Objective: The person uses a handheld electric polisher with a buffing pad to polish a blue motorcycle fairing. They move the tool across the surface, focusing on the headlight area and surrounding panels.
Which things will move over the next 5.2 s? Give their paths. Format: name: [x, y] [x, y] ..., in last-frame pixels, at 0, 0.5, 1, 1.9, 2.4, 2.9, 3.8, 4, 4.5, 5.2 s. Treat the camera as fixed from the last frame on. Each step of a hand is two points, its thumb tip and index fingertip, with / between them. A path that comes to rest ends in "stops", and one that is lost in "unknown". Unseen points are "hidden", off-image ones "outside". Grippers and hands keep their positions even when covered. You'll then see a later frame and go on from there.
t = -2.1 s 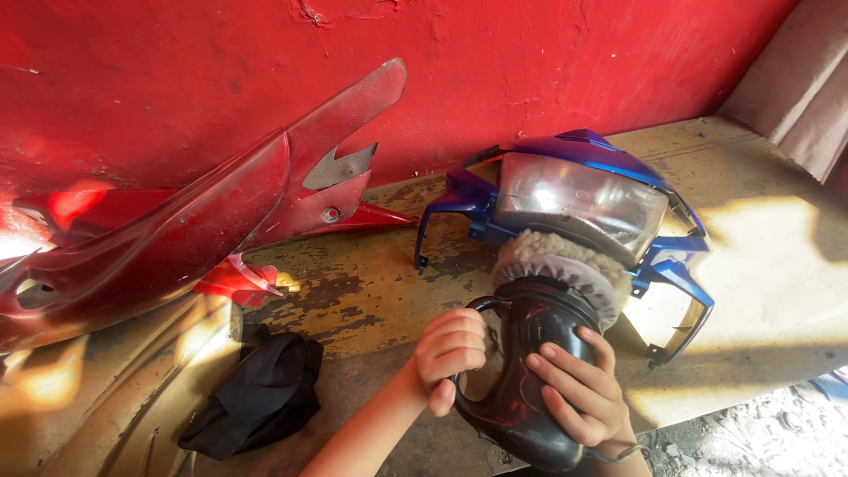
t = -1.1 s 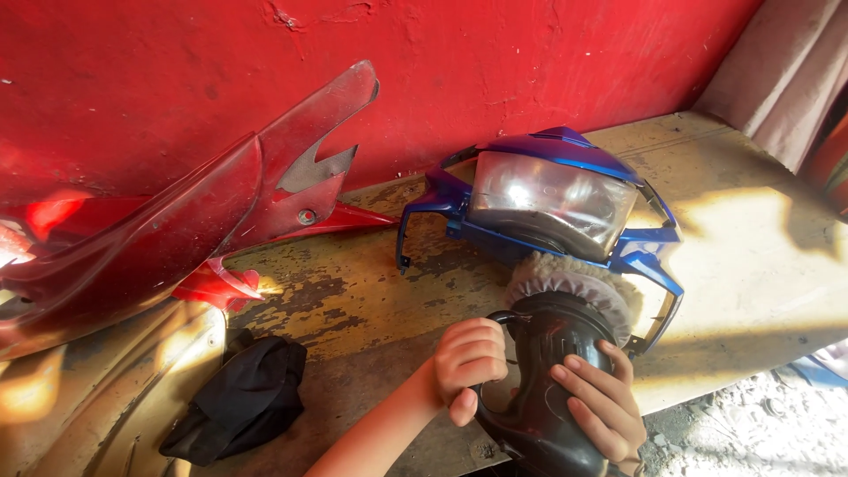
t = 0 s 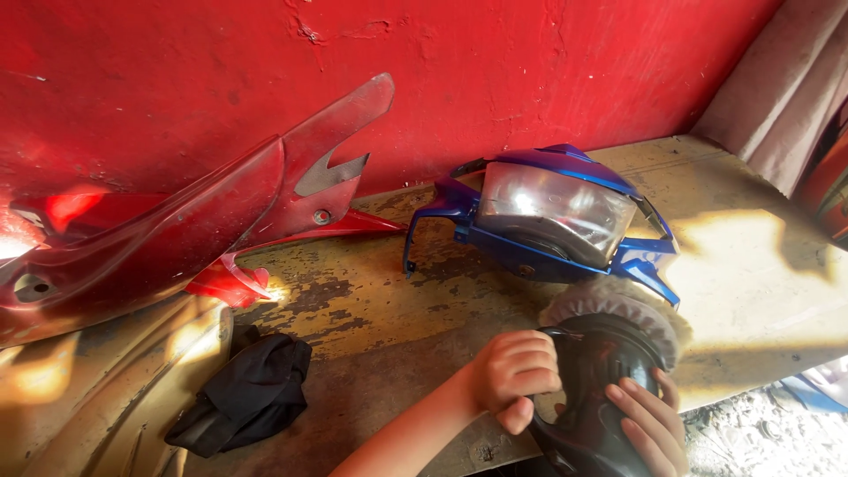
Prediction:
black electric polisher with wool pad: [607, 384] [613, 385] [652, 406] [701, 429] [747, 450] [691, 418] [587, 358] [563, 355] [556, 343] [563, 329]
blue motorcycle fairing with headlight: [550, 223] [550, 223] [550, 223] [558, 257] [565, 248] [521, 228] stops
left hand: [536, 401]/[547, 385] [550, 399]/[557, 383] [486, 278]/[472, 254] [429, 225]/[471, 228] [420, 168]/[466, 193] [381, 179]/[422, 192] [552, 398]/[527, 370] [521, 401]/[500, 375] [501, 374]/[489, 355] [529, 348]/[501, 349]
right hand: [612, 432]/[630, 418] [610, 420]/[637, 415] [683, 470]/[711, 455] unknown

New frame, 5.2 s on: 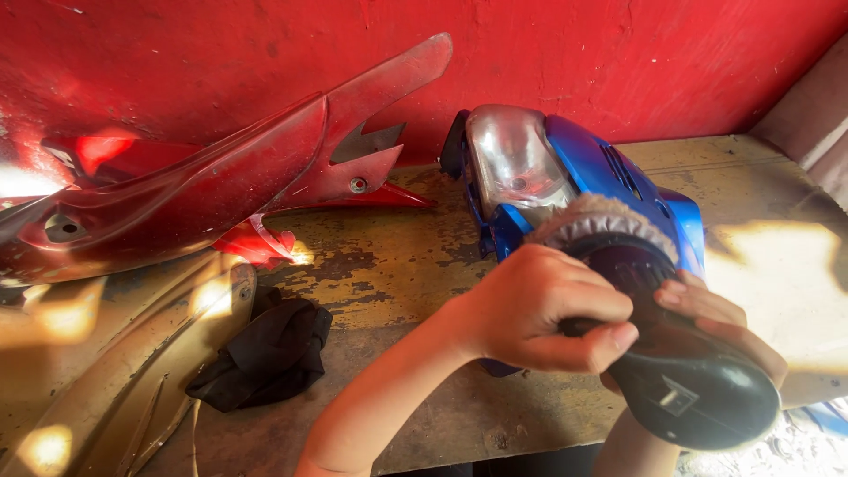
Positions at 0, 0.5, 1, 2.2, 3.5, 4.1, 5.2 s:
black electric polisher with wool pad: [649, 318] [634, 289] [607, 278] [667, 338] [633, 392] [605, 394] [560, 402]
left hand: [618, 333]/[580, 331] [572, 287]/[550, 294] [538, 264]/[523, 275] [652, 340]/[638, 337] outside/[610, 453] outside/[581, 464] outside
right hand: [621, 317]/[698, 314] [677, 295]/[681, 283] [634, 281]/[649, 267] [642, 339]/[724, 348] [657, 448]/[681, 428] [635, 429]/[645, 425] [606, 457]/[606, 454]

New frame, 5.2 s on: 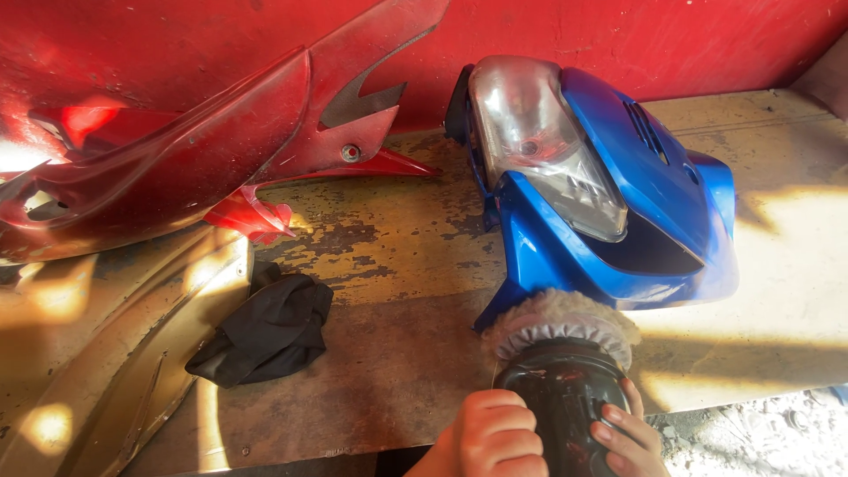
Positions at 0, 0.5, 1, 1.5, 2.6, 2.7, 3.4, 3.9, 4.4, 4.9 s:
black electric polisher with wool pad: [562, 391] [568, 396] [588, 388] [696, 379] [774, 359] [765, 341] [737, 352] [788, 401] [844, 458] [837, 416]
blue motorcycle fairing with headlight: [596, 192] [596, 192] [596, 192] [596, 192] [596, 192] [596, 192] [585, 205] [587, 208] [587, 208] [587, 190]
left hand: outside/[498, 476] outside/[510, 474] outside/[551, 461] [702, 443]/[658, 418] [737, 368]/[718, 295] [608, 299]/[571, 238] [481, 276]/[476, 280] [455, 269]/[453, 280] [437, 157]/[429, 174] [441, 217]/[448, 212]
right hand: [610, 447]/[610, 444] [619, 456]/[607, 447] [622, 446]/[629, 449] [711, 410]/[738, 396] [742, 399]/[818, 370] [769, 384]/outside [738, 388]/[829, 373] [804, 447]/outside outside outside

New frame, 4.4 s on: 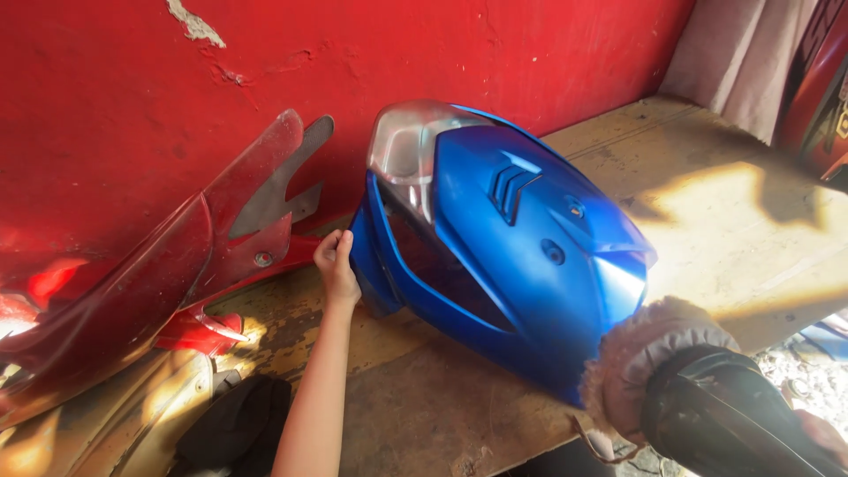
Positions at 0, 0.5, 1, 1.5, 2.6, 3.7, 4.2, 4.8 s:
black electric polisher with wool pad: [709, 404] [691, 369] [500, 352] [445, 357] [424, 365] [477, 379] [495, 394] [523, 399]
blue motorcycle fairing with headlight: [496, 241] [483, 225] stops
left hand: [348, 237]/[346, 253] [359, 289]/[367, 283] [359, 351]/[399, 326] [379, 387]/[390, 384] [345, 389]/[369, 393] [411, 401]/[418, 403] [432, 425]/[437, 424] [463, 425]/[466, 429]
right hand: [736, 424]/[770, 374] [719, 400]/[750, 359] [544, 366]/[545, 340] [462, 380]/[466, 353] [442, 382]/[441, 367] [495, 404]/[504, 382] [519, 427]/[525, 401] [550, 428]/[560, 406]

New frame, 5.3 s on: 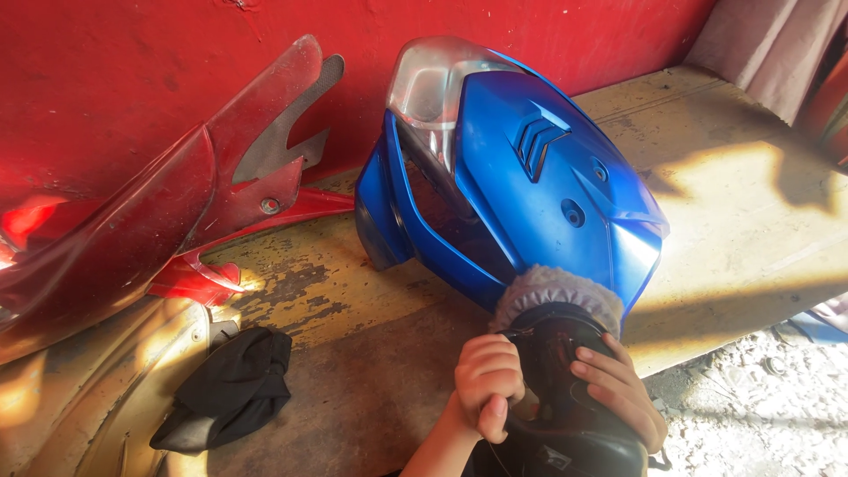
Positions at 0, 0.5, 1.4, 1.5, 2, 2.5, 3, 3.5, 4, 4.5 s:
black electric polisher with wool pad: [563, 376] [564, 382] [581, 387] [593, 392] [607, 392] [622, 390] [640, 399] [664, 396] [682, 399] [683, 404]
left hand: [508, 399]/[501, 398] [520, 406]/[508, 404] [544, 407]/[531, 408] [561, 414]/[545, 414] [576, 413]/[561, 414] [593, 416]/[575, 413] [617, 428]/[598, 426] [641, 424]/[623, 421] [661, 418]/[645, 418] [662, 418]/[651, 419]
right hand: [584, 405]/[597, 381] [591, 410]/[602, 386] [605, 410]/[623, 393] [626, 418]/[636, 400] [631, 417]/[648, 401] [651, 427]/[663, 402] [668, 431]/[682, 417] [663, 432]/[711, 418] [683, 427]/[731, 420] [690, 410]/[737, 426]

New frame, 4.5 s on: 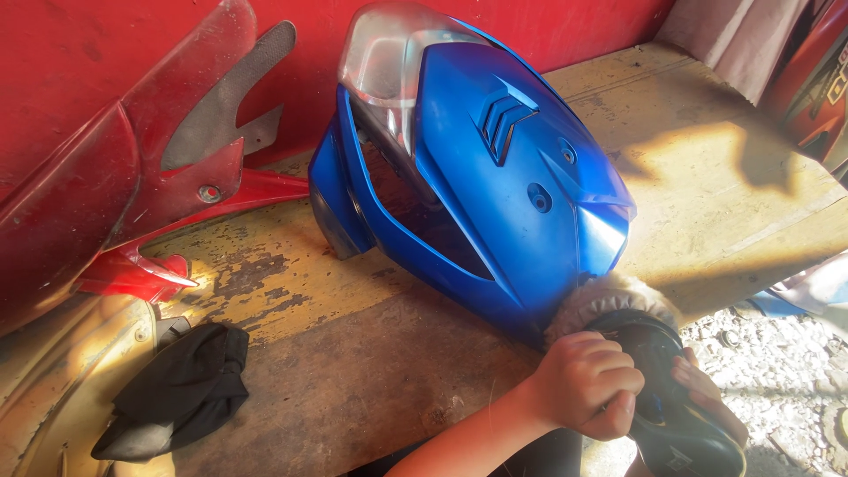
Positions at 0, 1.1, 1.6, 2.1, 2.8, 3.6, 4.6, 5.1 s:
black electric polisher with wool pad: [647, 376] [633, 349] [627, 337] [623, 329] [617, 309] [590, 288] [586, 279] [586, 271]
left hand: [626, 392]/[616, 394] [639, 350]/[629, 353] [646, 335]/[636, 337] [639, 322]/[626, 328] [615, 299]/[606, 305] [573, 283]/[562, 294] [563, 264]/[554, 276] [566, 256]/[557, 268]
right hand: [655, 383]/[698, 395] [650, 356]/[676, 343] [645, 341]/[665, 320] [642, 331]/[671, 324] [631, 313]/[656, 296] [572, 306]/[651, 288] [565, 294]/[651, 275] [570, 290]/[626, 253]

